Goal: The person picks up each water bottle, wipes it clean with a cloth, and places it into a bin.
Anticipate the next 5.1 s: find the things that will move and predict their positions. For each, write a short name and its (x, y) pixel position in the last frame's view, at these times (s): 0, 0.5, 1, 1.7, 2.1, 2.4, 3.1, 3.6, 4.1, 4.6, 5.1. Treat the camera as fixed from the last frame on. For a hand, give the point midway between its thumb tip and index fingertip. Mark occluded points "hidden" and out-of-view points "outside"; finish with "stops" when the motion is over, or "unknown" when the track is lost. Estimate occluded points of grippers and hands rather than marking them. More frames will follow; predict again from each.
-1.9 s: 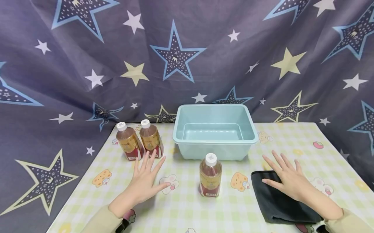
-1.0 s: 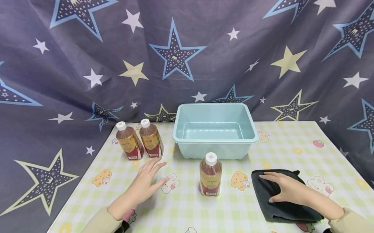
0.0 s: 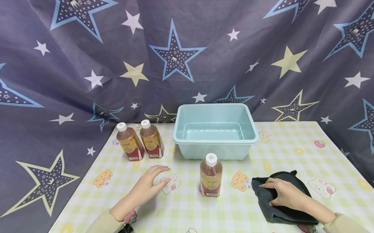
dark gray cloth: (282, 199) (278, 201) (270, 198) (258, 193) (253, 192) (250, 189) (241, 184) (234, 184) (232, 185) (231, 187) (237, 195)
left hand: (166, 173) (170, 172) (179, 169) (193, 162) (201, 159) (206, 159) stops
right hand: (257, 196) (256, 192) (249, 182) (241, 175) (238, 173) (237, 170) (229, 163) (221, 165) (221, 166) (222, 169) (221, 176)

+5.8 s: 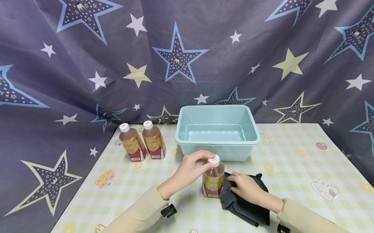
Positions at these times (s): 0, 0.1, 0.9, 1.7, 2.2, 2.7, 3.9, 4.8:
dark gray cloth: (244, 201) (244, 201) (241, 190) (240, 196) (243, 202) (242, 201) (240, 197) (243, 203)
right hand: (223, 183) (223, 183) (224, 171) (223, 178) (222, 184) (223, 182) (222, 179) (222, 185)

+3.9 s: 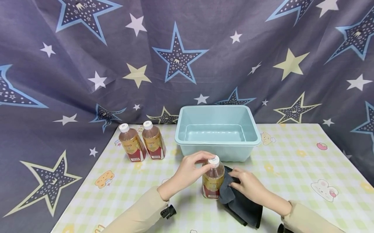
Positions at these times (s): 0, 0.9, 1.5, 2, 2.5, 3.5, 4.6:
dark gray cloth: (240, 198) (243, 204) (246, 201) (246, 195) (244, 193) (243, 193) (240, 182)
right hand: (222, 180) (222, 186) (227, 182) (232, 177) (233, 176) (231, 176) (230, 165)

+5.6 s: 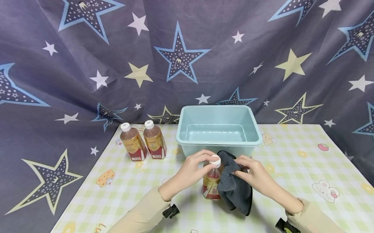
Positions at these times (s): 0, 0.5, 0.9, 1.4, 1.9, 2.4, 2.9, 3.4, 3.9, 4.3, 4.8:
dark gray cloth: (235, 183) (232, 185) (232, 189) (236, 195) (243, 201) (245, 203) (242, 193) (240, 188) (239, 195) (243, 201) (244, 203)
right hand: (226, 168) (227, 170) (227, 174) (225, 176) (224, 181) (224, 185) (226, 173) (225, 169) (225, 176) (224, 182) (223, 185)

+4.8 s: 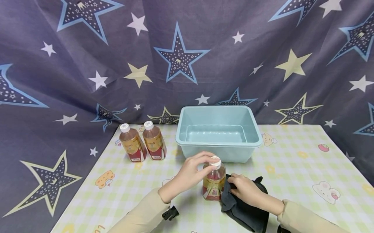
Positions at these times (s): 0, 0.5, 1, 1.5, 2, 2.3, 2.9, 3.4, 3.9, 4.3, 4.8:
dark gray cloth: (244, 205) (243, 203) (239, 193) (238, 190) (239, 196) (241, 200) (244, 205) (245, 205) (247, 202) (247, 200) (247, 198)
right hand: (223, 186) (224, 183) (226, 174) (226, 172) (224, 177) (223, 180) (223, 186) (223, 185) (230, 181) (234, 180) (235, 178)

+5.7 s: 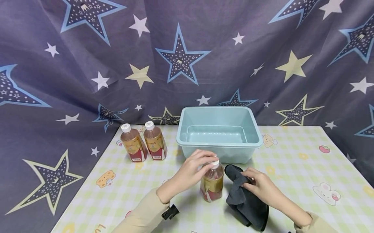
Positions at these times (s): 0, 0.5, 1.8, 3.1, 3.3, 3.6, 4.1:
dark gray cloth: (247, 199) (247, 199) (235, 188) (241, 206) (241, 206) (241, 204) (236, 192)
right hand: (235, 180) (235, 179) (226, 171) (223, 187) (223, 187) (224, 184) (226, 174)

